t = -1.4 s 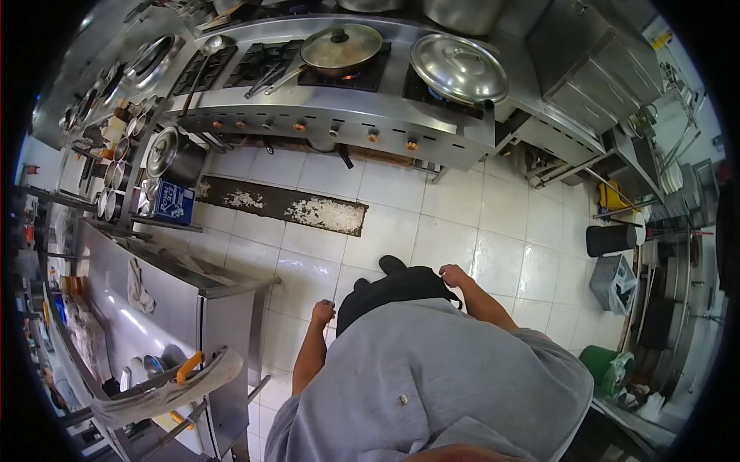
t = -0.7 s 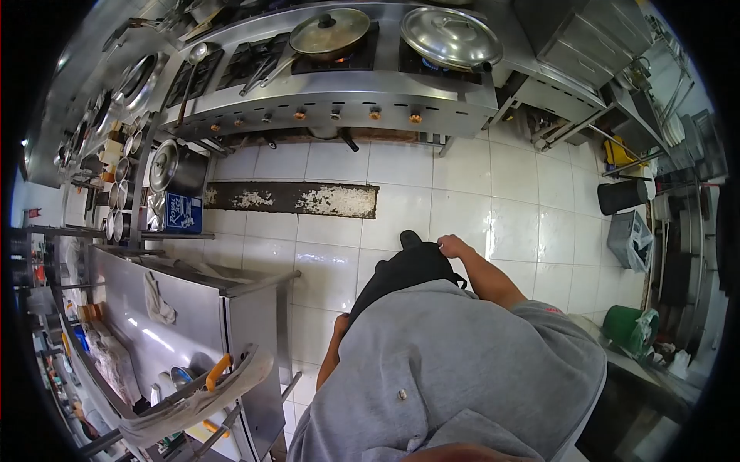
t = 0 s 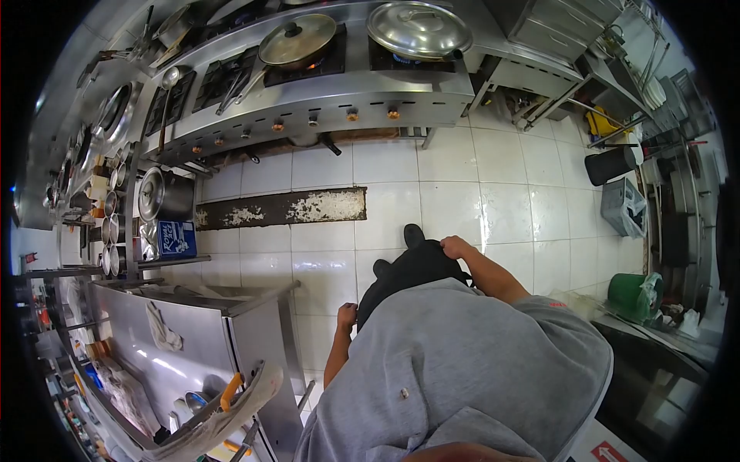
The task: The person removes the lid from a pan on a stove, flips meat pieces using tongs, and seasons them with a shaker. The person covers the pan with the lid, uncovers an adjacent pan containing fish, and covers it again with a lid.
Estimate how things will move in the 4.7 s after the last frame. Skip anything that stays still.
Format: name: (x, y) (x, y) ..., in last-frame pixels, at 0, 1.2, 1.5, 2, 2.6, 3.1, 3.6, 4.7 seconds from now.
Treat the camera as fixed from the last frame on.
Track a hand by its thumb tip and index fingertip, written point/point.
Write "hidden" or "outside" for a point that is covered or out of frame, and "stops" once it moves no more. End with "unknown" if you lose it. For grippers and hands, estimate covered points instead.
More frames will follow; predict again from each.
left hand: (356, 304)/(357, 304) (371, 249)/(371, 252) (380, 252)/(378, 253) stops
right hand: (446, 249)/(443, 248) (484, 234)/(481, 235) (488, 244)/(486, 244) (468, 219)/(469, 217) stops

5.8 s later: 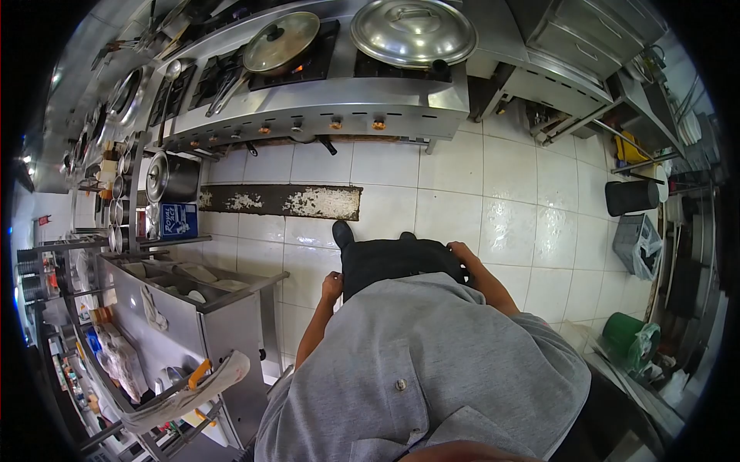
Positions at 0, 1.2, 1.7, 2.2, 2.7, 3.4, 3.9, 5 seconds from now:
glass lid with black knob: (281, 42) (281, 42) (281, 42) (281, 42) (281, 42) (281, 42) (280, 40) (203, 72)
left hand: (342, 274)/(340, 275) (343, 273)/(341, 274) (342, 271)/(341, 272) (341, 269)/(339, 270) (326, 252)/(326, 254) (242, 72)/(243, 71) (276, 28)/(269, 26) (197, 63)/(192, 66)
right hand: (445, 255)/(446, 249) (446, 255)/(447, 248) (446, 250)/(447, 249) (447, 253)/(448, 249) (437, 252)/(438, 248) (378, 231)/(378, 227) (374, 172)/(375, 172) (302, 172)/(306, 171)

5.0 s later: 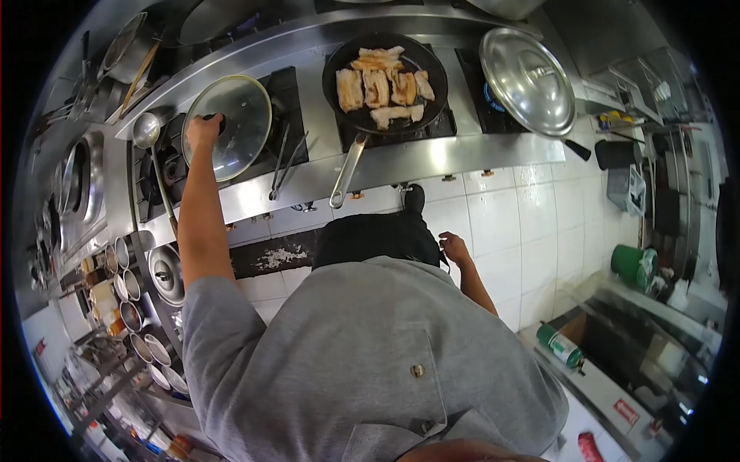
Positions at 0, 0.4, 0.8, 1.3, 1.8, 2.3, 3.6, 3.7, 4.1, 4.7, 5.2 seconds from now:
metal tongs: (284, 162) (284, 162) (284, 162) (283, 159) (386, 214) (397, 195) (434, 113) (429, 111) (432, 97) (443, 78) (434, 86)
browned meat piece: (404, 88) (404, 88) (404, 88) (404, 88) (404, 88) (404, 88) (404, 88) (404, 88) (408, 85) (414, 71) (404, 78)
left hand: (220, 115)/(205, 120) (223, 121)/(208, 126) (274, 171)/(259, 165) (290, 181)/(278, 183) (405, 231)/(412, 223) (420, 223)/(422, 217) (350, 270)/(353, 272) stops
right hand: (443, 243)/(441, 239) (434, 303)/(434, 303) (431, 268)/(432, 262) (456, 251)/(454, 245) (438, 237)/(432, 223) (425, 218)/(419, 204) (455, 125)/(456, 120) (452, 121)/(452, 117) (457, 116)/(457, 111) (469, 94)/(471, 94) (456, 101)/(459, 105)

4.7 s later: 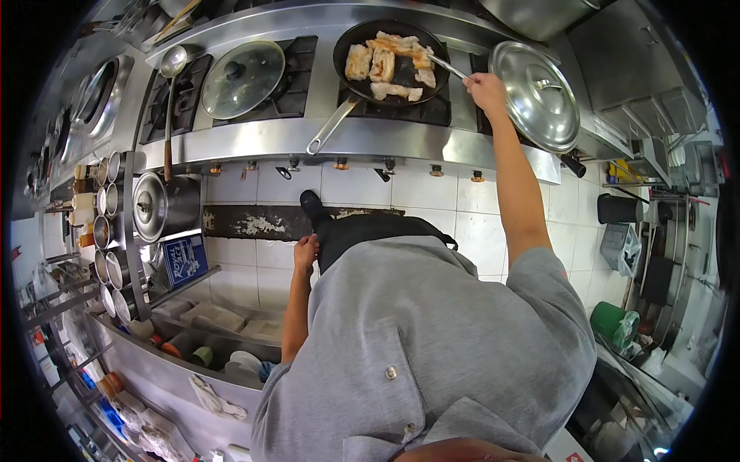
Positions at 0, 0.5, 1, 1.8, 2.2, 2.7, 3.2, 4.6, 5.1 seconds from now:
metal tongs: (446, 66) (436, 71) (428, 87) (432, 74) (429, 81) (446, 76) (443, 77) (439, 84) (442, 72)
browned meat piece: (421, 57) (409, 58) (408, 67) (408, 67) (408, 67) (420, 62) (417, 62) (407, 66) (407, 66)
left hand: (315, 235)/(317, 237) (315, 239)/(317, 241) (315, 238)/(317, 241) (316, 243)/(317, 246) (316, 242)/(316, 246) (314, 244)/(315, 248) (312, 245)/(314, 248) (313, 246)/(313, 248) (312, 249)/(313, 255)
right hand: (466, 80)/(469, 83) (452, 84)/(455, 90) (448, 94)/(456, 96) (448, 84)/(451, 82) (438, 90)/(439, 89) (467, 88)/(469, 86) (463, 88)/(466, 82) (454, 87)/(460, 83) (462, 81)/(467, 82)

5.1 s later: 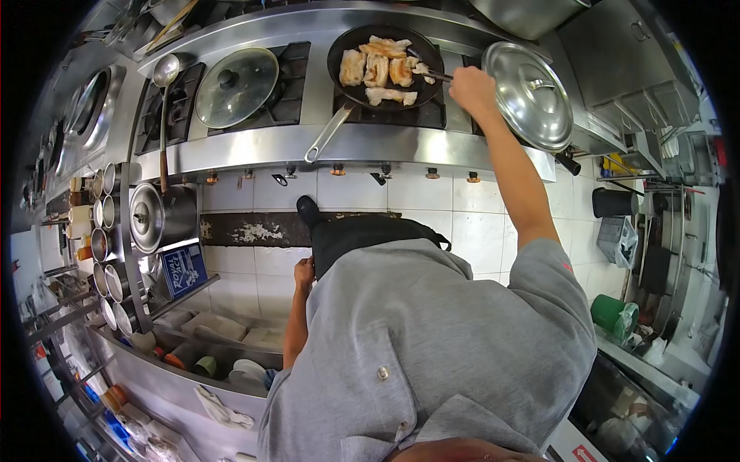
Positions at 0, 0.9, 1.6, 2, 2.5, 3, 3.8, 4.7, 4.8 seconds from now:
metal tongs: (437, 76) (440, 75) (431, 81) (383, 93) (398, 93) (411, 91) (400, 93) (401, 73) (404, 73)
long narrow meat strip: (391, 96) (391, 96) (391, 96) (378, 93) (382, 86) (376, 86) (385, 97) stops
right hand: (457, 85)/(462, 86) (461, 80)/(464, 76) (445, 85)/(447, 82) (398, 112)/(398, 110) (421, 102)/(425, 102) (428, 102)/(431, 103) (422, 99)/(423, 97) (426, 81)/(430, 79) (429, 78)/(429, 75)

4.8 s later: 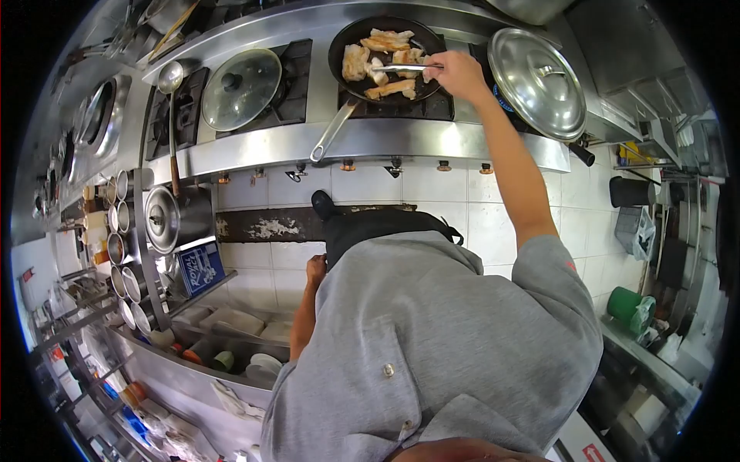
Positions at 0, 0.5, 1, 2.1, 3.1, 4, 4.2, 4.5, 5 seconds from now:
metal tongs: (404, 67) (392, 34) (411, 34) (398, 52) (372, 67) (368, 46) (363, 41) (379, 34) (375, 33)
browned meat piece: (377, 72) (374, 51) (377, 45) (378, 65) stops
right hand: (430, 70)/(430, 67) (418, 27)/(419, 26) (428, 37)/(435, 35) (414, 55)/(419, 51) (398, 58)/(403, 57) (386, 38)/(387, 33) (383, 40)/(383, 33) (395, 39)/(397, 37) (392, 41)/(394, 40)

